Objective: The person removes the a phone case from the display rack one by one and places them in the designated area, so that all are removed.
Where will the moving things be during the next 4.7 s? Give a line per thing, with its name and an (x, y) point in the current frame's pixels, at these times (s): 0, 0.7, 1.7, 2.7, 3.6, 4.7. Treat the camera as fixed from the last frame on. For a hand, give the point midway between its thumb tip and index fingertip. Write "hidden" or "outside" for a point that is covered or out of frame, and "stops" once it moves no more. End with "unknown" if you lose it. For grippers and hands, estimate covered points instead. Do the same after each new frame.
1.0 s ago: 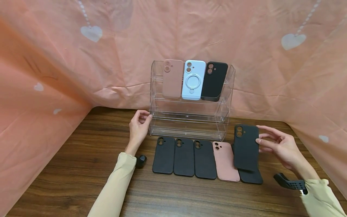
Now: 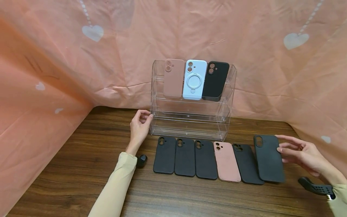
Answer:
black phone case: (269, 158) (270, 163) (269, 165) (271, 160) stops
left hand: (154, 114) (154, 114) (154, 115) (155, 105) (166, 82) (169, 72)
right hand: (281, 143) (278, 149) (273, 153) (258, 134) (234, 122) (231, 120)

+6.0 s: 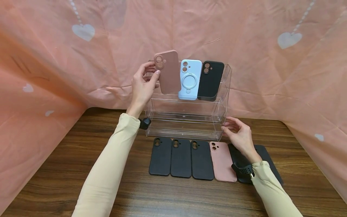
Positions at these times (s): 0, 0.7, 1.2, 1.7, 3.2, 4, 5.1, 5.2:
pink phone case: (168, 72) (161, 93) (158, 112) (152, 128) (138, 153) (140, 155) (144, 159) (144, 159)
left hand: (161, 68) (153, 86) (151, 103) (146, 116) (136, 140) (141, 145) (171, 94) (174, 91)

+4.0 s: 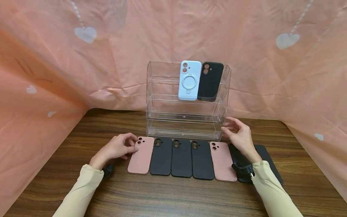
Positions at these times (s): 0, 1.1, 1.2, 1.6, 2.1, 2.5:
left hand: (142, 145) (171, 95) (174, 92) (180, 84) (184, 82) (185, 82)

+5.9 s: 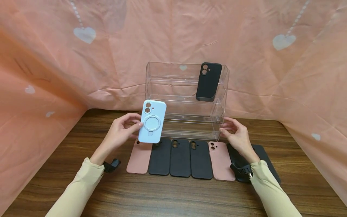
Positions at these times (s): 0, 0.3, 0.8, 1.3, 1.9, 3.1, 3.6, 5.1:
light blue phone case with ring: (152, 121) (143, 131) (131, 139) (122, 145) (121, 149) (121, 152) (121, 148) (121, 148)
left hand: (145, 122) (137, 131) (126, 138) (117, 142) (117, 148) (121, 144) (140, 127) (193, 85)

